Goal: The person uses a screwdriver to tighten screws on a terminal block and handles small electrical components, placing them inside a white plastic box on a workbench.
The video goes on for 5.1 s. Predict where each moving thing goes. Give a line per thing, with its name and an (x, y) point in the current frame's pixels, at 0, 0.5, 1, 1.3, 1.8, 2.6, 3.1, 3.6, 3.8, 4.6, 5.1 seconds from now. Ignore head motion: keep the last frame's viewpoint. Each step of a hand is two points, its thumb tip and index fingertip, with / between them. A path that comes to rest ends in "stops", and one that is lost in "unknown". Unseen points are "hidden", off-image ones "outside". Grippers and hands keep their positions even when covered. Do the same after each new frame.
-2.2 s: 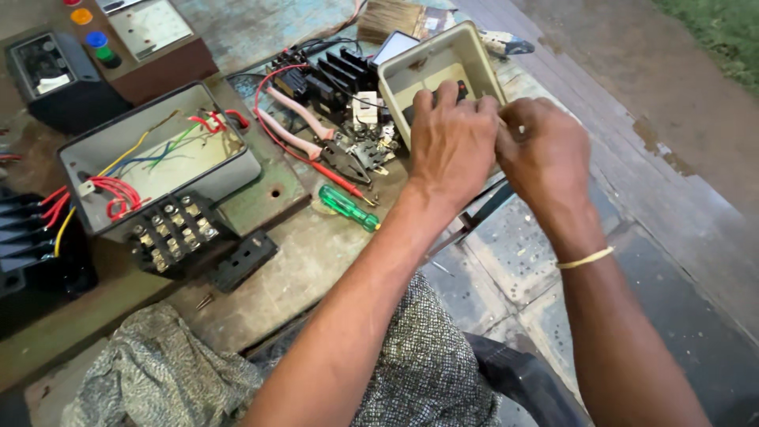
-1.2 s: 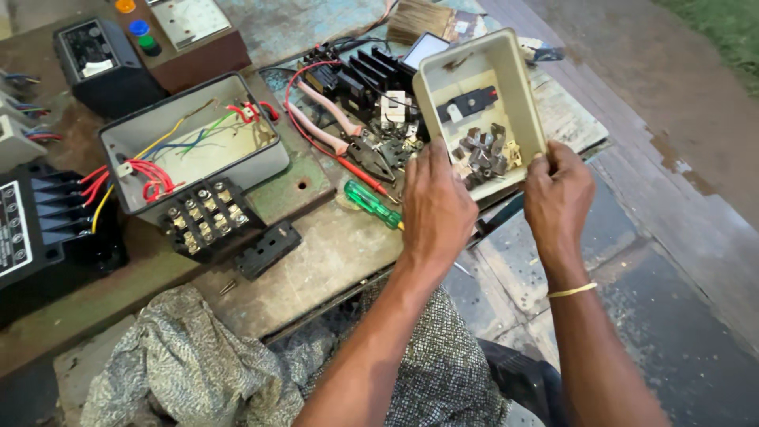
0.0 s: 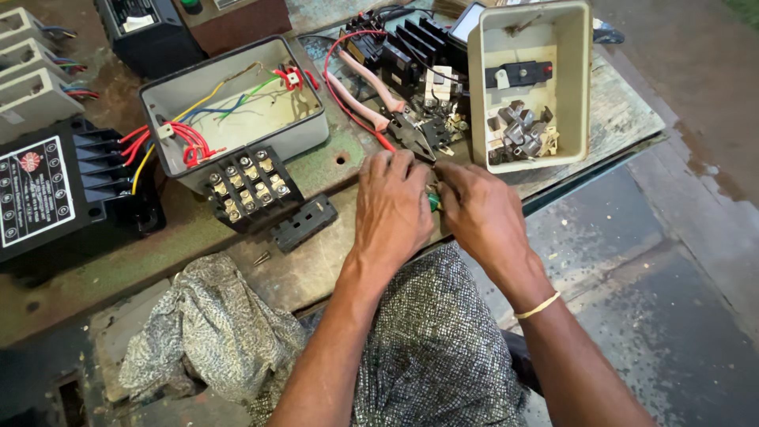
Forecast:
flat black plastic piece with holes: (304, 223) (304, 223) (304, 223) (304, 223) (304, 223) (304, 223) (304, 223) (304, 223) (304, 223) (304, 223) (290, 237)
left hand: (422, 192)/(424, 174) (420, 190)/(422, 175) (432, 180)/(430, 166) (437, 187)/(431, 164) (435, 171)/(432, 159) (443, 161)/(445, 153) (475, 154)/(479, 149) (535, 153)/(537, 145) (546, 145)/(545, 137) (421, 224)/(424, 199) (275, 278)/(259, 252)
right hand: (443, 186)/(440, 165) (438, 191)/(439, 167) (441, 189)/(442, 175) (444, 191)/(453, 181) (446, 189)/(451, 180) (437, 190)/(450, 186) (480, 185)/(479, 180) (569, 144)/(574, 136) (563, 143)/(566, 134) (435, 189)/(436, 176) (309, 249)/(308, 210)

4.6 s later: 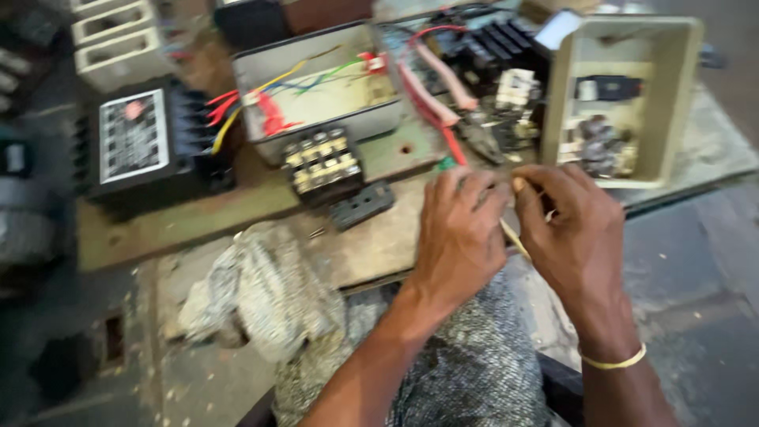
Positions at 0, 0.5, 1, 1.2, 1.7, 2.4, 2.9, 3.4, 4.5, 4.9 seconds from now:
flat black plastic piece with holes: (362, 205) (364, 206) (400, 214) (404, 213) (412, 209) (424, 203) stops
small metal screws: (317, 232) (317, 232) (317, 232) (317, 232) (317, 232) (329, 240) (385, 221) (621, 170) hidden hidden
left hand: (496, 216)/(506, 191) (339, 244)/(329, 216) (341, 243)/(340, 217) (322, 254)/(314, 223) (320, 254)/(315, 230) (318, 260)/(313, 232) (366, 239)/(373, 216) (600, 176)/(612, 157) (595, 178)/(630, 128) (586, 174)/(624, 131)
right hand: (520, 182)/(523, 170) (378, 222)/(384, 184) (415, 231)/(421, 187) (414, 231)/(411, 190) (360, 240)/(357, 221) (332, 243)/(322, 232) (388, 232)/(385, 215) (630, 183)/(636, 166) (653, 164)/(655, 146) (699, 148)/(693, 134)

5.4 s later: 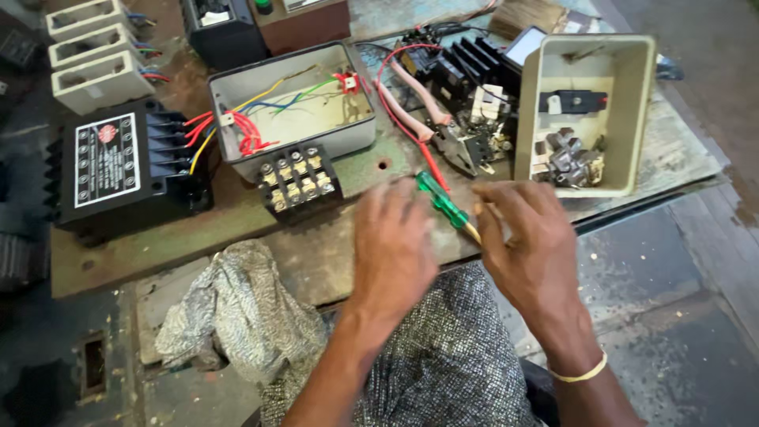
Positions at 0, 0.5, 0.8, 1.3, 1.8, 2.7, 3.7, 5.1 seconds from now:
green-handled screwdriver: (463, 223) (463, 223) (463, 223) (463, 223) (463, 223) (463, 223) (463, 223) (439, 190)
black terminal block with brass screws: (298, 181) (298, 181) (298, 181) (298, 181) (298, 181) (298, 181) (302, 181) (358, 234)
flat black plastic piece with holes: (396, 217) (393, 219) (395, 217) (579, 163) (610, 141) (615, 162) stops
left hand: (426, 230)/(433, 193) (375, 244)/(372, 203) (375, 239)/(372, 195) (526, 196)/(545, 135) (551, 210)/(567, 155) (439, 238)/(456, 191) (303, 222)/(228, 157) (328, 270)/(317, 231)
right hand: (483, 207)/(484, 190) (415, 234)/(408, 195) (413, 237)/(409, 194) (583, 189)/(600, 148) (603, 175)/(634, 152) (480, 219)/(493, 208) (323, 218)/(325, 154) (443, 211)/(452, 185)

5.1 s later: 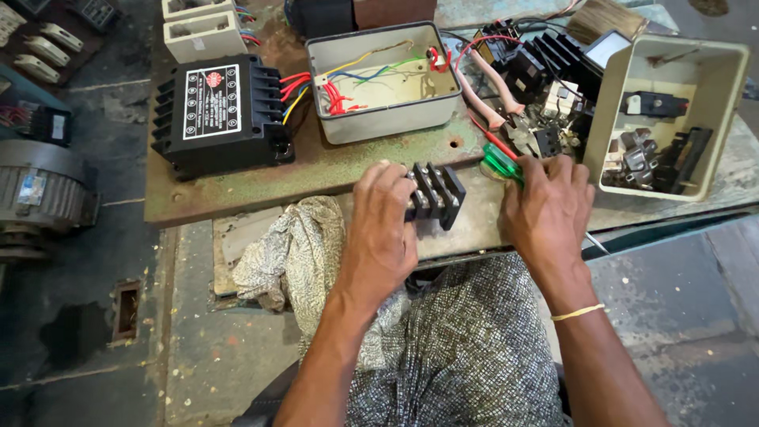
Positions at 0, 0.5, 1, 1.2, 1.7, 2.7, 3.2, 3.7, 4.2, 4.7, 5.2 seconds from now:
green-handled screwdriver: (508, 167) (531, 136) (513, 111) (508, 104) (506, 113) (524, 112) (510, 109) (545, 91) (538, 108) (544, 101) (543, 104)
left hand: (401, 223)/(406, 180) (432, 241)/(415, 168) (461, 207)/(464, 183) (456, 190)/(456, 177) (456, 185)/(455, 173) (453, 227)/(441, 162) (451, 225)/(431, 159) (448, 223)/(434, 149) (442, 220)/(422, 146) stops
right hand: (511, 186)/(522, 163) (533, 156)/(543, 142) (590, 13)/(500, 60) (590, 4)/(490, 72) (593, 23)/(496, 92) outside/(543, 66) (528, 12)/(487, 101) outside/(553, 52) outside/(592, 69) outside/(572, 80) outside/(579, 50)

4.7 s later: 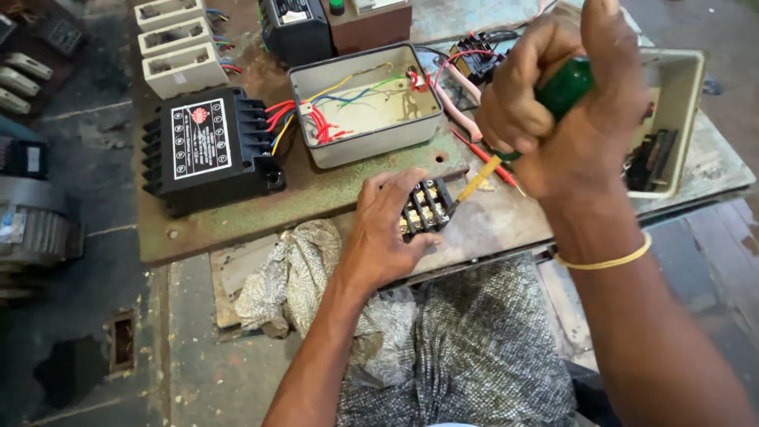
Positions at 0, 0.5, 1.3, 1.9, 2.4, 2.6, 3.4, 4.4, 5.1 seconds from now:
green-handled screwdriver: (522, 136) (521, 137) (503, 137) (474, 145) (473, 142) (474, 142) (483, 138) (482, 132) (497, 128)
black terminal block with brass screws: (423, 208) (423, 205) (424, 200) (425, 195) (431, 195) (448, 209) (450, 206) (442, 208) (435, 208)
left hand: (435, 242)/(420, 170) (435, 240)/(417, 170) (454, 201)/(458, 177) (457, 186)/(453, 180) (458, 192)/(455, 184) (455, 188)/(461, 182) (462, 189)/(464, 186) (449, 194)/(455, 181) (428, 206)/(438, 192)
right hand: (598, 14)/(544, 115) (621, 15)/(547, 90) (566, 24)/(498, 108) (459, 176)/(472, 167) (463, 172)/(465, 153) (461, 174)/(459, 148) (470, 168)/(466, 145) (467, 167)/(462, 145) (475, 162)/(470, 144)

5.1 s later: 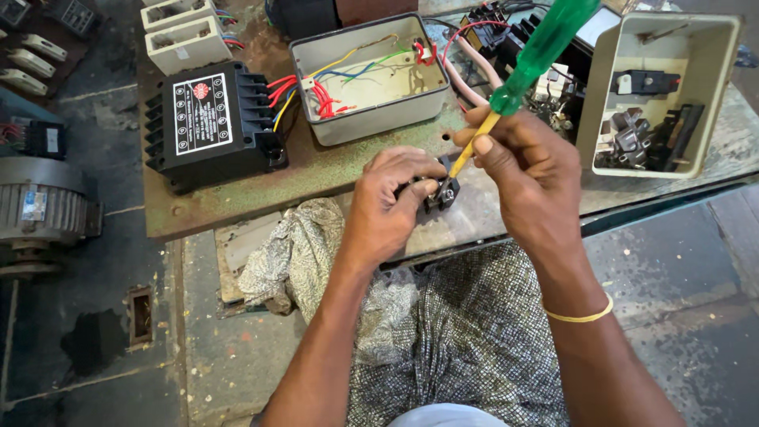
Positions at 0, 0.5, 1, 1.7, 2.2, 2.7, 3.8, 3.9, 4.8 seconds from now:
green-handled screwdriver: (505, 102) (494, 103) (474, 116) (473, 130) (479, 119) (465, 130) (451, 127) (455, 127) (463, 124)
left hand: (429, 187)/(440, 173) (423, 183)/(437, 171) (432, 197)/(439, 178) (442, 216)/(422, 153) (436, 220)/(421, 158) (436, 220)/(418, 157) (446, 171)/(443, 165) (441, 168)/(440, 157) (451, 179)/(439, 169)
right hand: (479, 140)/(475, 120) (471, 143)/(468, 133) (459, 154)/(454, 135) (546, 17)/(489, 73) (534, 18)/(491, 106) (515, 11)/(478, 81) (428, 166)/(438, 149) (432, 165)/(438, 147) (443, 164)/(445, 145)

